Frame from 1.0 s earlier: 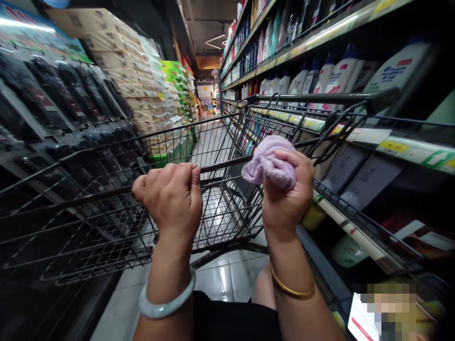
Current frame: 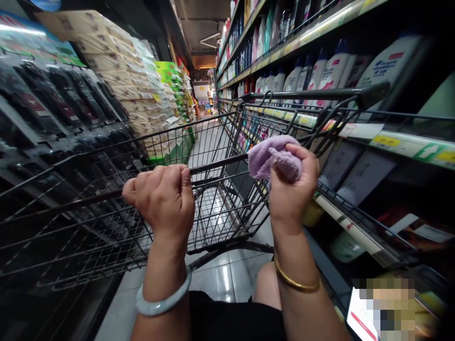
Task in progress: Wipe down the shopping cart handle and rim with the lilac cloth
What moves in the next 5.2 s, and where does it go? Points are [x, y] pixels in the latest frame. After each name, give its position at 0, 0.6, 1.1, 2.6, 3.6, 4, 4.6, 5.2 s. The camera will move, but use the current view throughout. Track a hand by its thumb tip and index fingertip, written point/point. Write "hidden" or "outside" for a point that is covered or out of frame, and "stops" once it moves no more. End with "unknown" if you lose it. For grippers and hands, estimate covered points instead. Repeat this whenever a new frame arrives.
lilac cloth: [274, 158] [260, 161] [277, 156] [275, 170] [210, 191] [201, 198] [251, 175] [264, 172]
black wire shopping cart: [198, 189] [197, 189] [197, 189] [213, 177] [192, 193] [191, 196] [199, 195] [204, 192]
left hand: [186, 170]/[188, 175] [186, 169]/[187, 175] [182, 170]/[182, 176] [184, 169]/[177, 183] [180, 176]/[179, 180] [181, 176]/[180, 179] stops
right hand: [266, 163]/[275, 152] [256, 164]/[266, 157] [267, 160]/[278, 152] [267, 172]/[276, 167] [210, 199]/[208, 188] [204, 204]/[199, 193] [239, 182]/[245, 171] [244, 180]/[260, 149]

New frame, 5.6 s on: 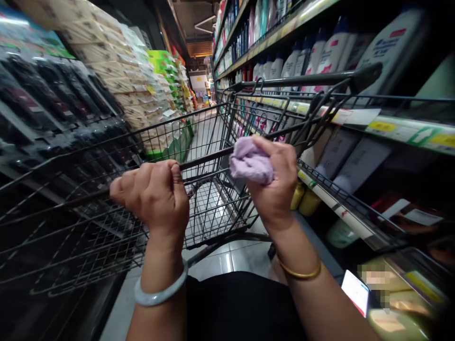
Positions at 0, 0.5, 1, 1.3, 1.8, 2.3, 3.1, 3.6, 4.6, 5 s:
lilac cloth: [250, 161] [249, 163] [253, 162] [215, 187] [223, 180] [231, 173] [238, 168] [224, 176] [202, 192] [207, 187]
right hand: [234, 168]/[244, 143] [238, 168]/[248, 151] [243, 165]/[252, 151] [211, 187]/[214, 166] [218, 180]/[222, 161] [223, 175]/[230, 156] [228, 170]/[236, 151] [219, 176]/[225, 158] [206, 189]/[206, 173] [207, 186]/[209, 169]

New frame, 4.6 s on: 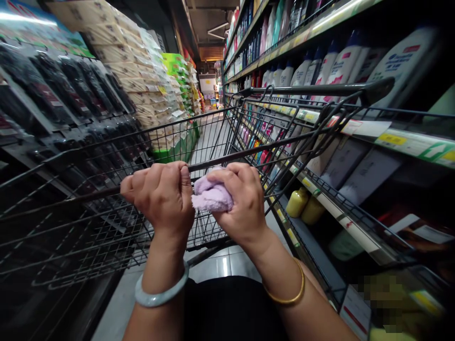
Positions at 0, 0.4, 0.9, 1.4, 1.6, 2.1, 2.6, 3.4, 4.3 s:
lilac cloth: [212, 192] [216, 188] [215, 189] [229, 179] [262, 164] [255, 166] [253, 167] [241, 176] [241, 175]
black wire shopping cart: [198, 185] [199, 184] [199, 184] [199, 184] [200, 184] [200, 184] [200, 185] [185, 189] [184, 191]
right hand: [215, 189]/[216, 174] [217, 187]/[220, 170] [217, 187]/[220, 170] [224, 179]/[231, 162] [256, 163]/[265, 149] [246, 167]/[255, 150] [245, 168]/[253, 151] [234, 173]/[240, 157] [238, 172]/[242, 155]

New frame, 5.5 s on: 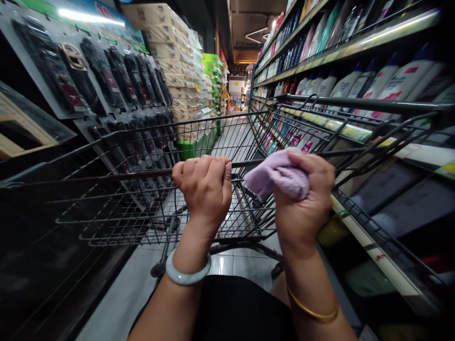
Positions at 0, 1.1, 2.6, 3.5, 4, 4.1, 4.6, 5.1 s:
lilac cloth: [278, 175] [266, 183] [241, 191] [227, 198] [217, 205] [228, 196] [223, 202] [235, 195]
left hand: [229, 164]/[229, 167] [229, 163]/[228, 167] [219, 172]/[229, 163] [201, 162]/[200, 159] stops
right hand: [271, 174]/[281, 158] [264, 179]/[271, 163] [245, 190]/[244, 176] [234, 197]/[227, 184] [224, 207]/[213, 193] [229, 201]/[221, 187] [228, 208]/[218, 194] [236, 201]/[229, 186]

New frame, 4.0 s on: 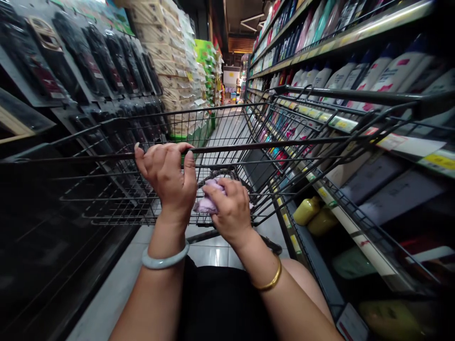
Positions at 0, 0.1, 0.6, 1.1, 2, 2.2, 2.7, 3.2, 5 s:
lilac cloth: [210, 197] [221, 188] [216, 194] [228, 187] [247, 181] [237, 187] [243, 182] [259, 174] [246, 163]
right hand: [217, 199]/[205, 185] [222, 193]/[213, 178] [221, 200]/[211, 186] [229, 193]/[221, 178] [242, 185]/[242, 173] [236, 189]/[234, 180] [241, 180]/[244, 171] [255, 174]/[262, 165] [237, 163]/[244, 156]

